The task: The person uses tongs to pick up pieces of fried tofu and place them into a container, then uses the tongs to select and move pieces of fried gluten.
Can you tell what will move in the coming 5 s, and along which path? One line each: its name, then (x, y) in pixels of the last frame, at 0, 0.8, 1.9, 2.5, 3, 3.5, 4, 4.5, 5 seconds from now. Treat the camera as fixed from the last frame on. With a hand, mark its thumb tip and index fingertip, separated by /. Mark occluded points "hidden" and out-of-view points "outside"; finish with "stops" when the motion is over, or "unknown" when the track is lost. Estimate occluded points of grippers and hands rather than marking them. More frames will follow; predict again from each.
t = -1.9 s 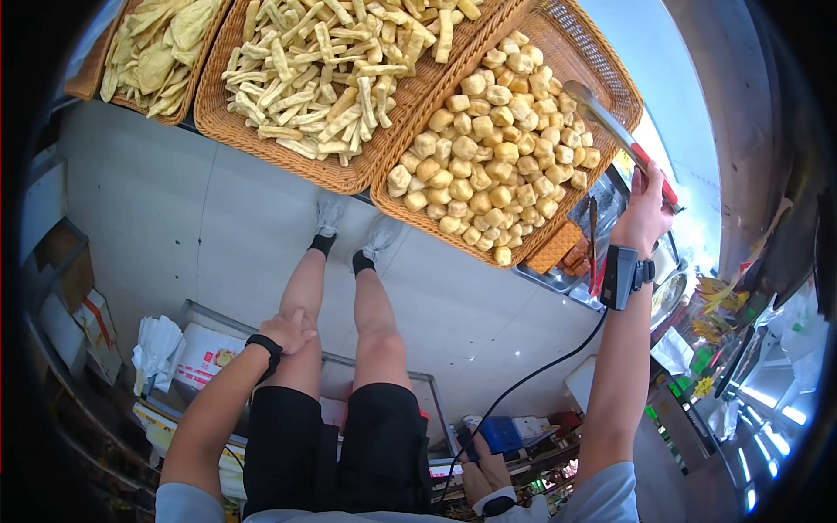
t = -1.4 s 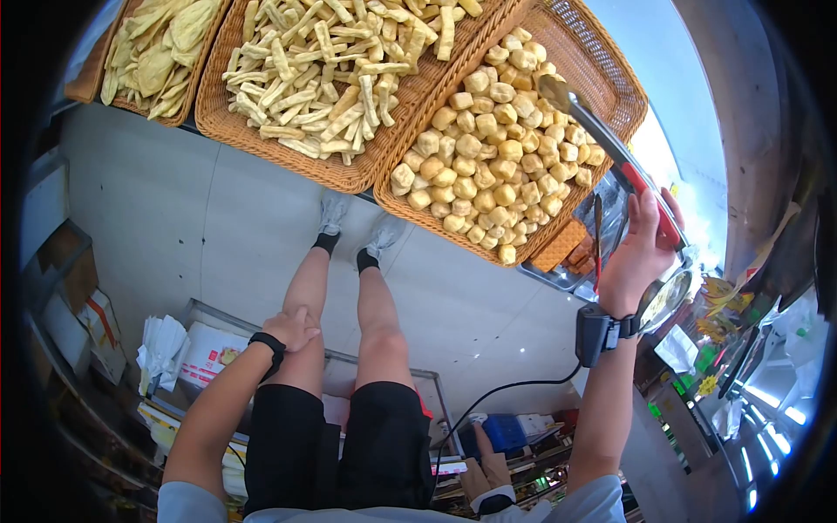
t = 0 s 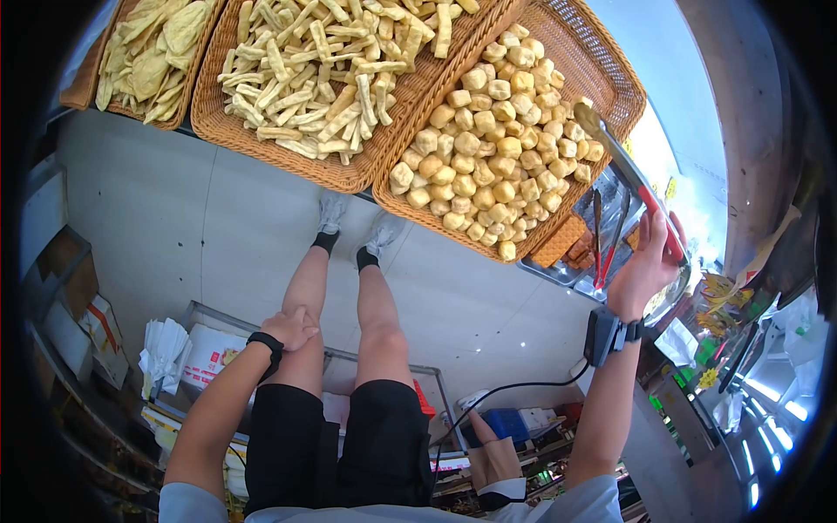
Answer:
red-handled metal tongs: (632, 173) (629, 128) (615, 86) (578, 116) (605, 75) (591, 73) (617, 153) (622, 164) (616, 108)
right hand: (661, 215)/(669, 211) (665, 172)/(674, 168) (656, 120)/(662, 121) (609, 154)/(639, 141) (639, 103)/(651, 106) (629, 99)/(632, 105) (662, 197)/(664, 194) (656, 211)/(669, 207) (643, 134)/(656, 136)

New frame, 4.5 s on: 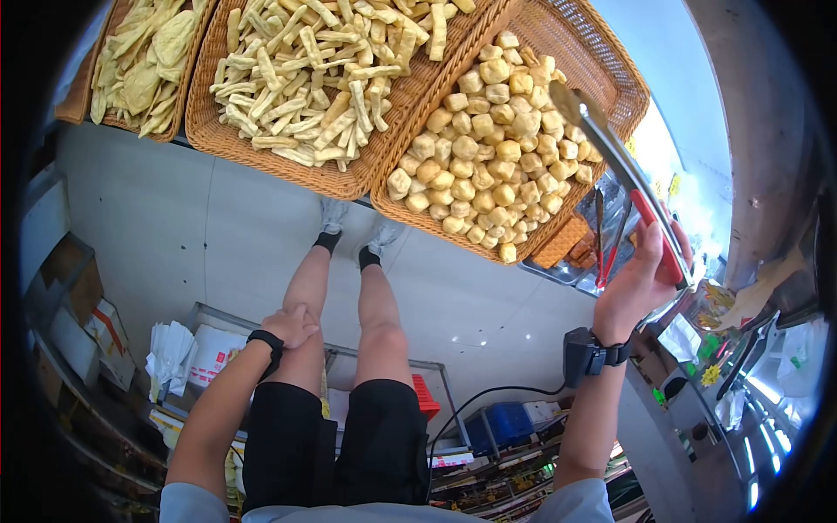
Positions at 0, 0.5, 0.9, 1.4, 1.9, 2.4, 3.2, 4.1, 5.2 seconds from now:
red-handled metal tongs: (624, 173) (618, 113) (620, 111) (648, 155) (629, 194) (638, 160) (638, 166) (642, 141) (635, 130)
right hand: (657, 223)/(671, 218) (646, 142)/(659, 143) (648, 134)/(655, 135) (681, 196)/(683, 193) (648, 224)/(664, 221) (661, 198)/(671, 195) (661, 199)/(671, 197) (673, 170)/(669, 172) (670, 170)/(678, 168)

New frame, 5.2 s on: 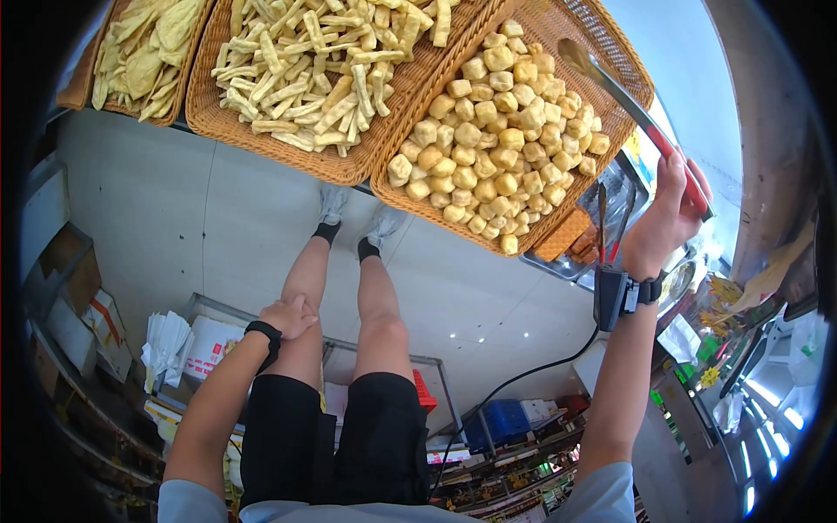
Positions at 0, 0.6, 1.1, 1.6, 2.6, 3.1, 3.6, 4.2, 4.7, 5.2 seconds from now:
red-handled metal tongs: (641, 118) (596, 69) (591, 72) (621, 88) (585, 223) (431, 414) outside hidden hidden hidden
left hand: (315, 318)/(301, 297) (314, 317)/(301, 299) (314, 317)/(300, 295) (313, 315)/(299, 296) (313, 316)/(300, 296) (296, 337)/(285, 311) outside unknown
right hand: (676, 158)/(684, 157) (628, 96)/(653, 91) (617, 100)/(645, 91) (660, 128)/(679, 125) (576, 286)/(645, 274) (422, 462)/(437, 474) outside unknown

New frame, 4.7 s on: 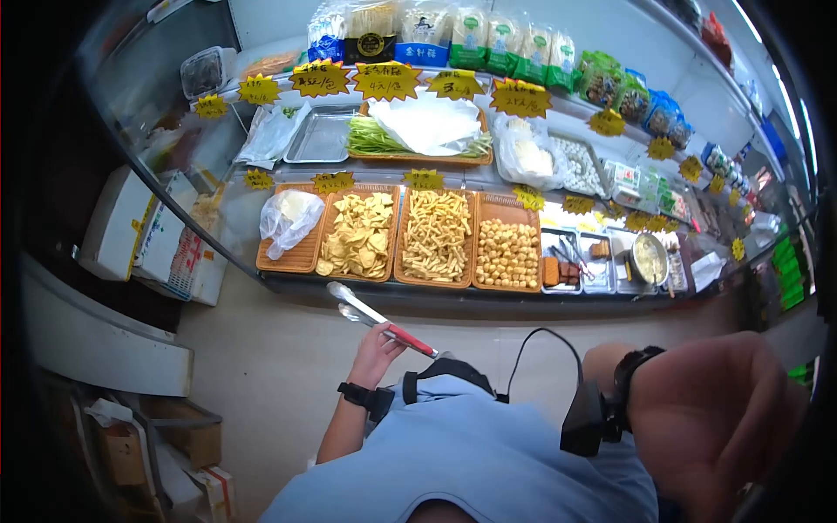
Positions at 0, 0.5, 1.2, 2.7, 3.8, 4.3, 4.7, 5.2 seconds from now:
red-handled metal tongs: (379, 322) (396, 292) (486, 265) (464, 220) (465, 249) (471, 236) (463, 238) (469, 247)
left hand: (385, 325)/(392, 327) (394, 291)/(406, 290) (485, 270)/(490, 267) (451, 281)/(450, 280) (447, 290)/(444, 290) stops
right hand: (695, 372)/(759, 353) (460, 320)/(467, 281) (508, 272)/(514, 265) (471, 222)/(479, 216) (472, 248)/(478, 241) (479, 240)/(488, 233) (470, 242)/(477, 234) (478, 247)/(482, 240)

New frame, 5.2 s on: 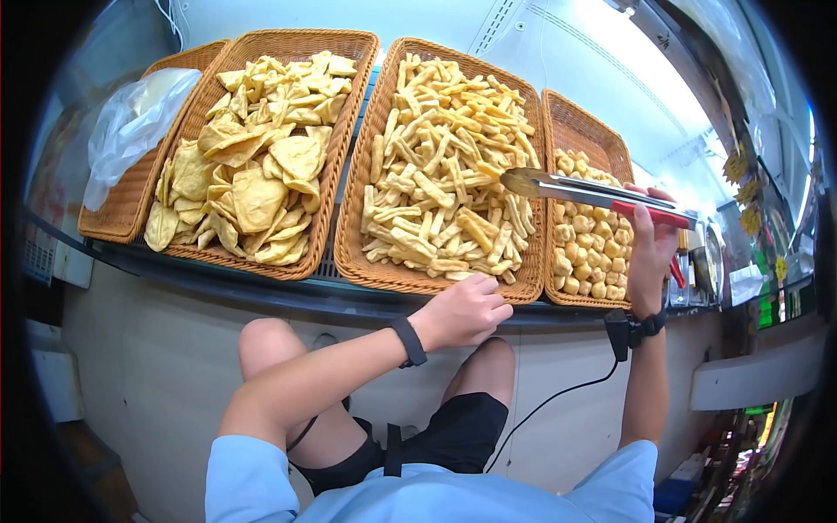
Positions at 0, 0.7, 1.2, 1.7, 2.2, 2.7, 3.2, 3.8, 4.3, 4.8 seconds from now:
red-handled metal tongs: (599, 196) (572, 199) (573, 113) (538, 95) (563, 111) (585, 137) (582, 124) (532, 99) (547, 115) (572, 123)
right hand: (639, 205)/(647, 186) (601, 206)/(611, 180) (617, 120)/(626, 111) (565, 90)/(584, 89) (581, 104)/(595, 108) (618, 135)/(621, 131) (628, 132)/(636, 124) (565, 103)/(571, 108) (579, 115)/(585, 114) (615, 131)/(618, 124)

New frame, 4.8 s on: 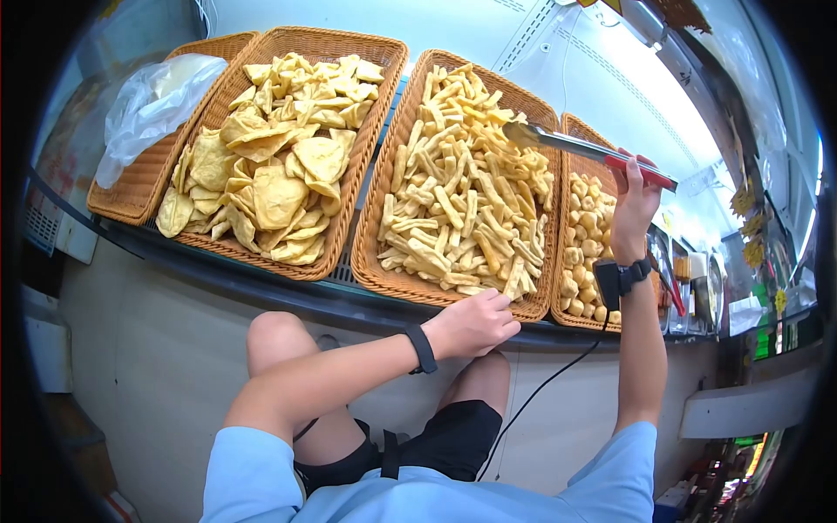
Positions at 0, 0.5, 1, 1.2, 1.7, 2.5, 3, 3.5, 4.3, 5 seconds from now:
red-handled metal tongs: (591, 150) (549, 213) (558, 108) (538, 103) (530, 102) (536, 104) (569, 122) (522, 188) (555, 104) (499, 91)
bunch of fried gluten strips: hidden hidden hidden hidden hidden (475, 102) (495, 112) (441, 198) (388, 224) (388, 224)
right hand: (632, 161)/(635, 155) (580, 227)/(601, 196) (599, 120)/(607, 120) (573, 111)/(581, 118) (557, 103)/(565, 111) (566, 110)/(573, 116) (614, 135)/(611, 136) (589, 189)/(577, 191) (596, 107)/(605, 109) (528, 91)/(551, 92)

